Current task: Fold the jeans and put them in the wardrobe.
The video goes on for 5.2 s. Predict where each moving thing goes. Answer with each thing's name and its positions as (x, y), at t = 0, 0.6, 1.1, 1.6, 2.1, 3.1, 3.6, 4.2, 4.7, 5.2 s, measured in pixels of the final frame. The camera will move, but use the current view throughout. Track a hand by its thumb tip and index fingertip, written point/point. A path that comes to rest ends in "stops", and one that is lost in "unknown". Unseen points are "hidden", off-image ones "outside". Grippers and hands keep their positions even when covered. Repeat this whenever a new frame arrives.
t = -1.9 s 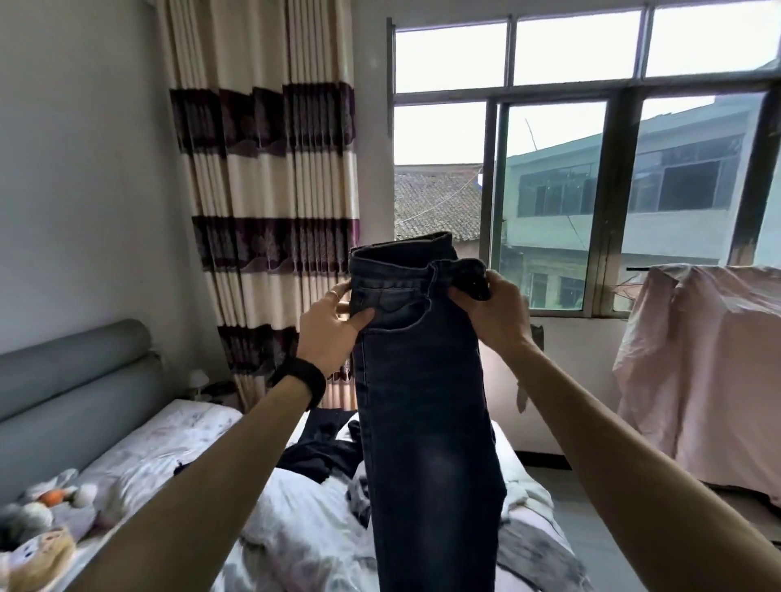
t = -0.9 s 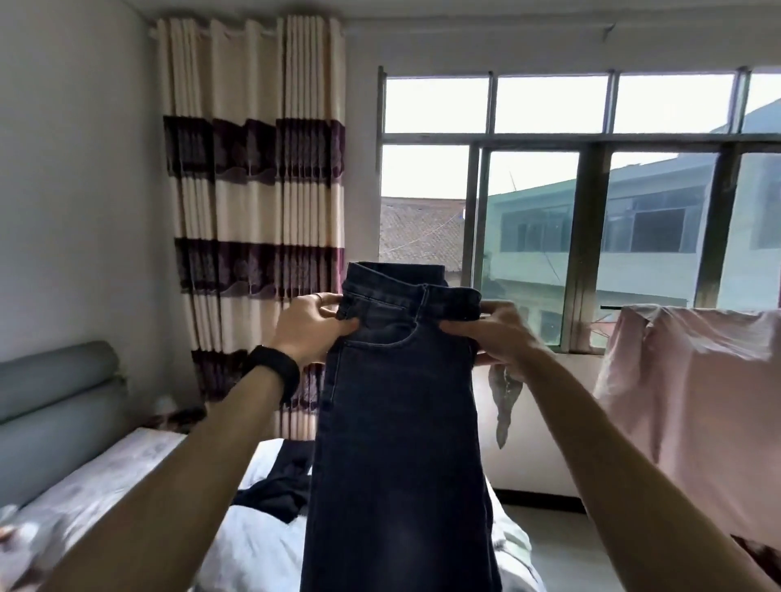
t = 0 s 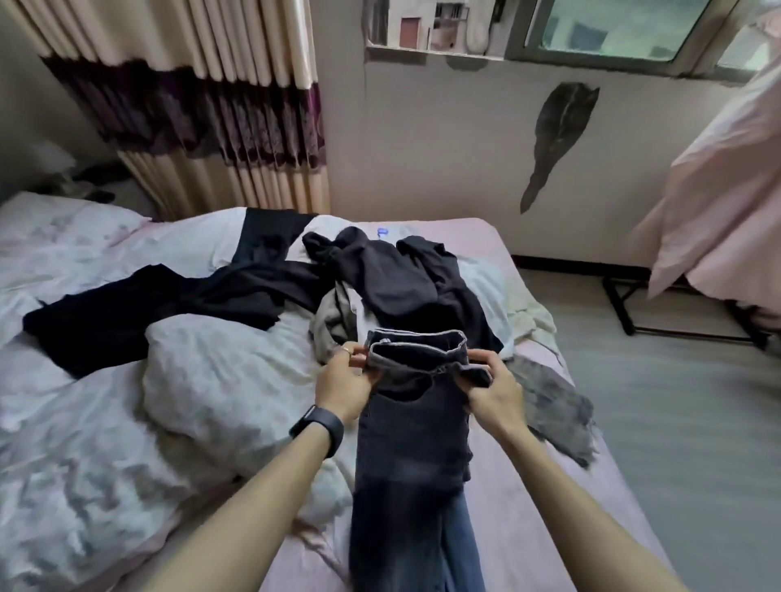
blue jeans: (411, 488) (408, 468) (412, 508) (429, 530) (434, 554) outside outside outside outside (420, 484)
left hand: (383, 367)/(375, 358) (379, 466)/(370, 447) outside outside outside outside outside outside (378, 529)/(356, 527) (378, 393)/(369, 387)
right hand: (451, 374)/(461, 359) (440, 488)/(442, 466) outside outside outside outside outside outside (502, 532)/(519, 542) (456, 392)/(458, 392)

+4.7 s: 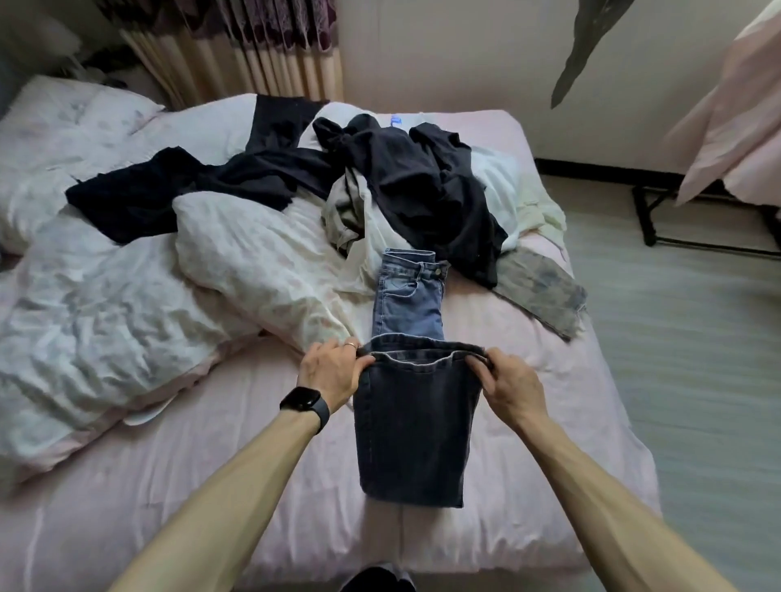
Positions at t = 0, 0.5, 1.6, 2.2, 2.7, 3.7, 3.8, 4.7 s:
blue jeans: (414, 403) (411, 338) (410, 325) (411, 326) (407, 339) (410, 356) (413, 375) (416, 392)
left hand: (369, 351)/(352, 352) (379, 264)/(371, 261) (368, 252)/(366, 249) (402, 285)/(398, 259) (406, 388)/(403, 362) (388, 447)/(394, 412) (391, 470)/(399, 432) (374, 363)/(387, 344)
right hand: (472, 359)/(486, 369) (451, 267)/(454, 267) (451, 259)/(454, 266) (417, 282)/(417, 261) (416, 383)/(420, 359) (440, 444)/(428, 416) (446, 469)/(431, 435) (450, 376)/(440, 356)

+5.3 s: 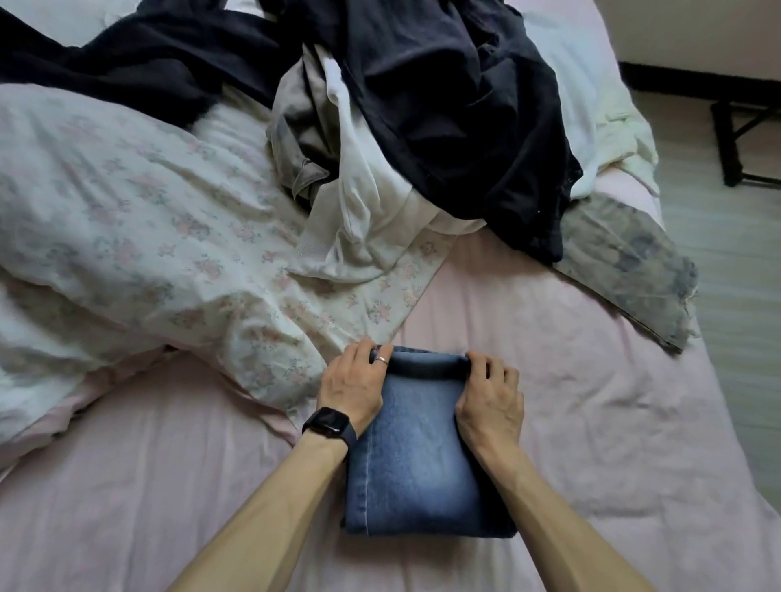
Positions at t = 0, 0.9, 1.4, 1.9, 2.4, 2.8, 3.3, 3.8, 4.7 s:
blue jeans: (423, 446) (425, 424) (429, 423) (433, 428) (431, 434) (425, 433) (470, 462) (466, 459) (462, 463)
left hand: (363, 377)/(383, 343) (416, 409)/(410, 366) (417, 404)/(410, 362) (416, 461)/(410, 414) (424, 454)/(386, 401) (423, 445)/(387, 380) (462, 473)/(436, 408) (458, 478)/(437, 409) (450, 483)/(437, 412)
right hand: (471, 400)/(469, 365) (430, 402)/(440, 364) (430, 395)/(440, 359) (450, 467)/(467, 420) (442, 450)/(472, 398) (436, 438)/(465, 383) (482, 468)/(513, 412) (474, 473)/(505, 426) (478, 473)/(502, 427)

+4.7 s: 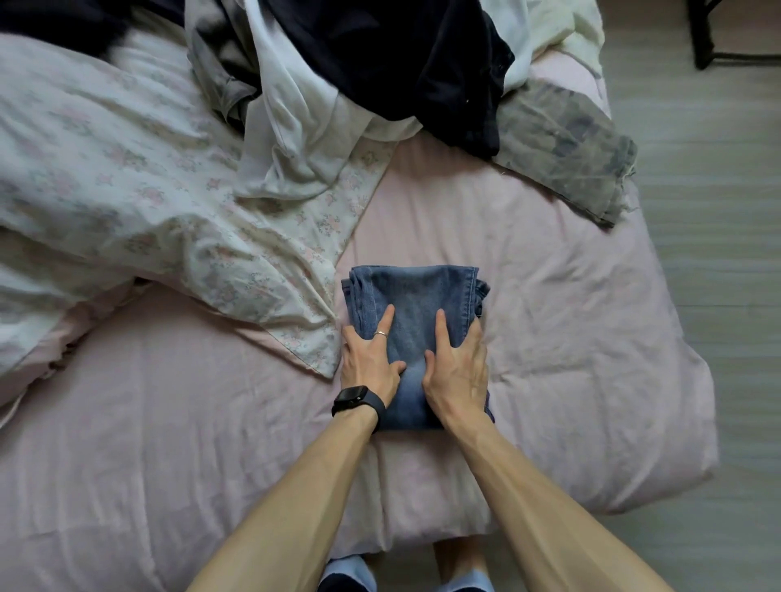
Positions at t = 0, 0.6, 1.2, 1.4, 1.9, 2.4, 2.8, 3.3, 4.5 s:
blue jeans: (414, 344) (53, 142) hidden hidden hidden hidden hidden hidden hidden
left hand: (405, 362)/(387, 305) (79, 236)/outside unknown
right hand: (428, 350)/(446, 309) (124, 170)/outside unknown

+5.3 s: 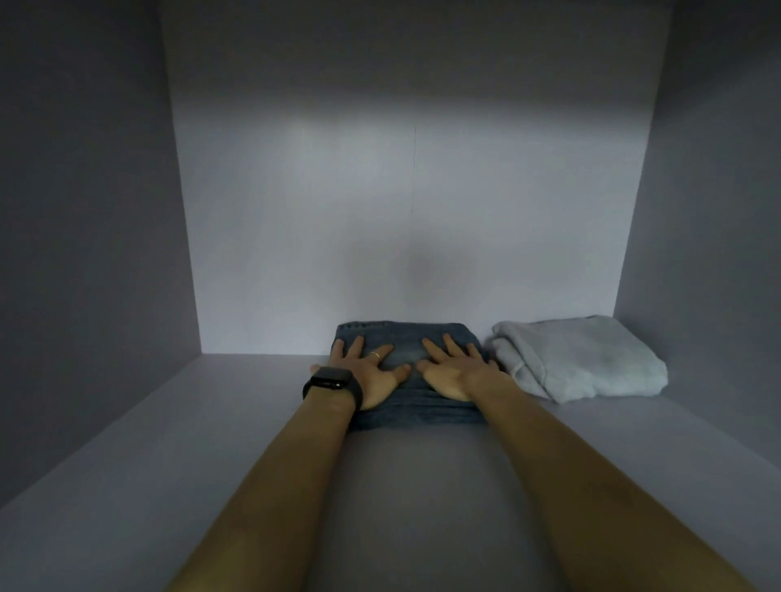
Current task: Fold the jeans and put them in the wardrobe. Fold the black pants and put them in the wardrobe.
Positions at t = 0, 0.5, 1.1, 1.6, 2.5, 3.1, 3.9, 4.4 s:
left hand: (412, 366)/(387, 342) (434, 364)/(430, 357) unknown
right hand: (417, 362)/(423, 338) (484, 416)/(475, 403) unknown

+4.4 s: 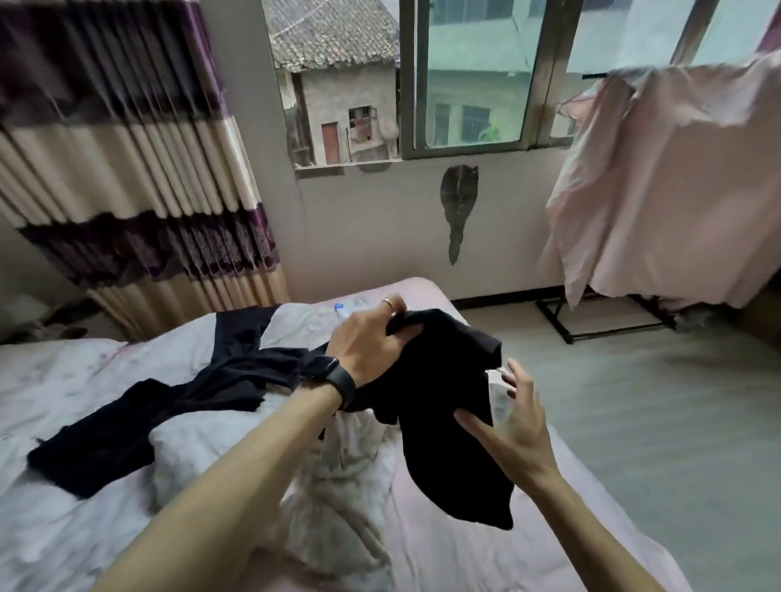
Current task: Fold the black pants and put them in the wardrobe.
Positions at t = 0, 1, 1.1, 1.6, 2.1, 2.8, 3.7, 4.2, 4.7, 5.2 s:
black pants: (442, 403) (418, 394) (419, 424) (433, 478) (437, 454) (437, 225) (445, 358) (390, 362) (380, 359) (397, 295)
left hand: (420, 324)/(400, 315) (325, 318)/(325, 335) (360, 351)/(336, 347) (340, 446)/(342, 438) (365, 377)/(357, 385) outside (545, 48)/(487, 67) (364, 170)/(378, 136) (287, 126)/(309, 88) outside
right hand: (456, 411)/(502, 363) (520, 335)/(520, 347) (524, 357)/(524, 372) (549, 363)/(549, 366) (558, 328)/(560, 330) outside (514, 90)/(501, 60) (506, 249)/(524, 200) (493, 243)/(454, 220) outside

